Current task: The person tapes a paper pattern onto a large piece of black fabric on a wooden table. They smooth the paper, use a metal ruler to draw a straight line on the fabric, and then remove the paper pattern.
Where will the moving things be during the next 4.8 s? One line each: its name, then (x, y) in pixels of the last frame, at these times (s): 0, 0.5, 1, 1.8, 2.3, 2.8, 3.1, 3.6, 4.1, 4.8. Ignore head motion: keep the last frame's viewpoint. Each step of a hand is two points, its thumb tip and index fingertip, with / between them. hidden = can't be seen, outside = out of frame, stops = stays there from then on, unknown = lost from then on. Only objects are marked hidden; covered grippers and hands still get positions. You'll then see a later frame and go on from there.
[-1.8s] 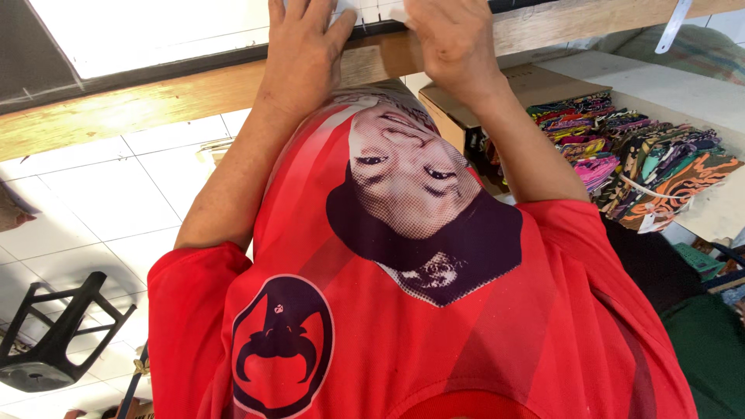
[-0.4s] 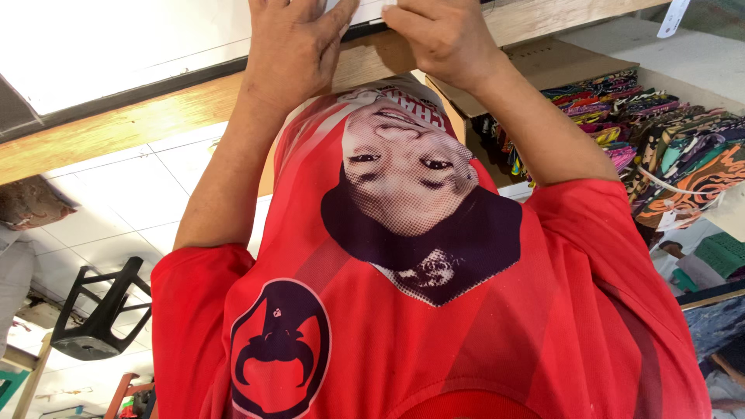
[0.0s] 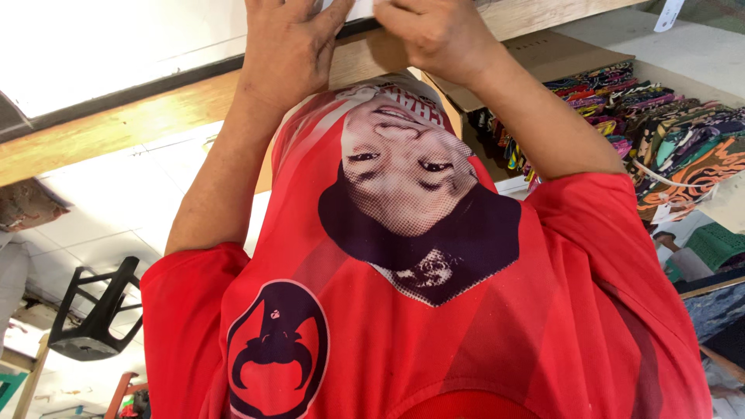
white tailor's chalk: (380, 6) (412, 4) (426, 3) (411, 13) (396, 11) (389, 15) (395, 14) (404, 12) (416, 11) (434, 9)
left hand: (324, 32)/outside (369, 35)/(388, 5) (366, 31)/(383, 6) (353, 27)/(374, 8) (353, 24)/(378, 4) unknown
right hand: (405, 22)/(390, 18) (441, 15)/(431, 7) (432, 8)/outside (413, 8)/(418, 5) (432, 21)/(412, 14) (431, 23)/(408, 16) unknown

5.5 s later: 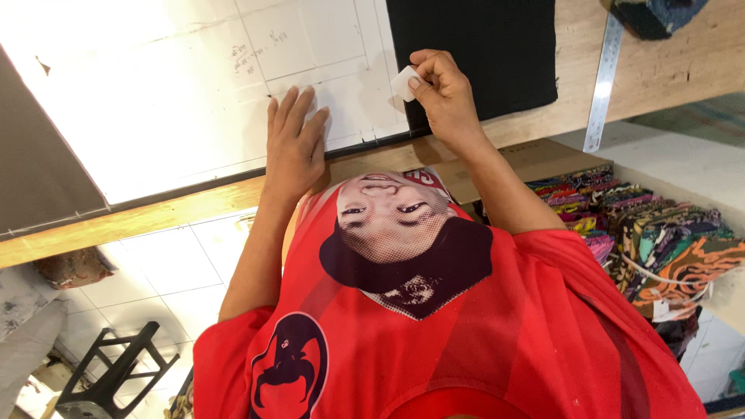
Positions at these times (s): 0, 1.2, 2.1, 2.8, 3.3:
white paper pattern: (209, 81) (298, 75) outside outside outside
white tailor's chalk: (405, 83) (468, 93) (658, 88) (696, 65) (401, 12)
left hand: (320, 133)/(327, 112) (244, 170)/(241, 154) (272, 148)/(274, 133) (294, 140)/(298, 123) (353, 39)/(354, 22)
right hand: (413, 81)/(416, 81) (476, 83)/(481, 78) (674, 86)/(680, 90) (709, 71)/(719, 77) (418, 9)/(422, 11)

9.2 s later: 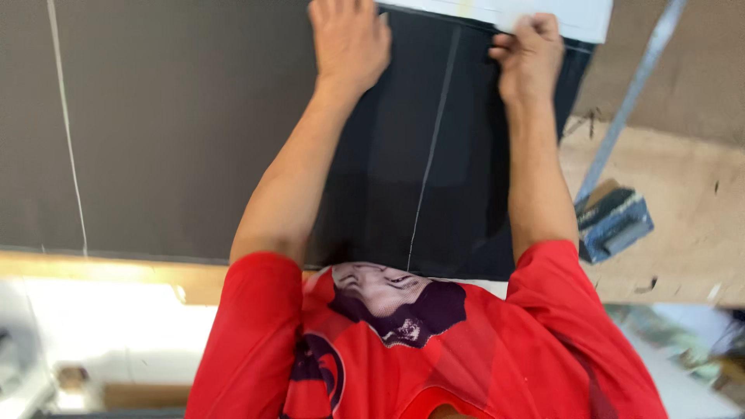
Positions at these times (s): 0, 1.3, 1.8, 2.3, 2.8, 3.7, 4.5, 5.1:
white paper pattern: (495, 12) (468, 125) (273, 65) (300, 81) (254, 80) (378, 100) (545, 215) (545, 215)
white tailor's chalk: (509, 22) (547, 261) (469, 244) (447, 267) (463, 271) hidden hidden hidden
long metal ruler: (634, 87) (634, 87) (634, 87) (634, 87) (634, 87) (474, 186) (460, 180) (434, 188)
left hand: (384, 20)/outside (294, 84)/(298, 68) (228, 130)/(218, 104) (243, 154)/(252, 142) (228, 143)/(234, 131) (354, 142)/(355, 118) (467, 206)/(472, 194) (431, 201)/(425, 180)
right hand: (524, 13)/(526, 19) (553, 263)/(554, 254) (475, 246)/(479, 246) (455, 266)/(457, 265) (456, 274)/(459, 280) (420, 265)/(440, 253) (419, 273)/(433, 253) (404, 260)/(412, 236)

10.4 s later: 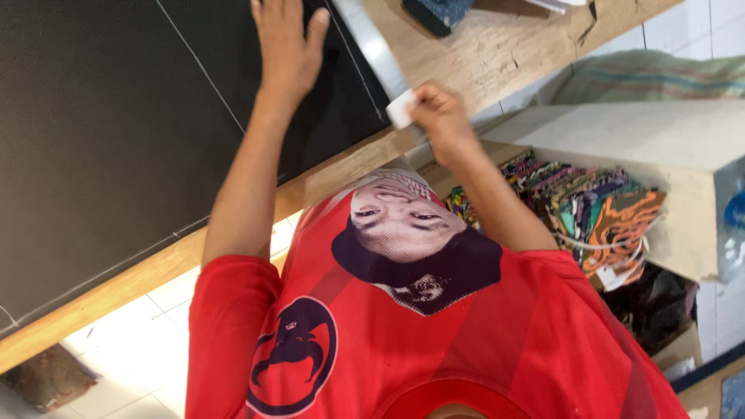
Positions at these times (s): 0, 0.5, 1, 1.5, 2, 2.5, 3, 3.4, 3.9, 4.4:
white paper pattern: (559, 3) (559, 3) (559, 3) (559, 3) (559, 3) (559, 3) outside outside outside hidden
white tailor's chalk: (402, 109) (459, 109) (460, 85) (534, 5) outside (518, 124) (542, 38) hidden hidden hidden
long metal ruler: (371, 47) outside outside outside outside outside stops
right hand: (407, 104)/(409, 104) (463, 108)/(464, 101) (466, 84)/(467, 81) outside outside (528, 86)/(516, 95) outside outside outside outside

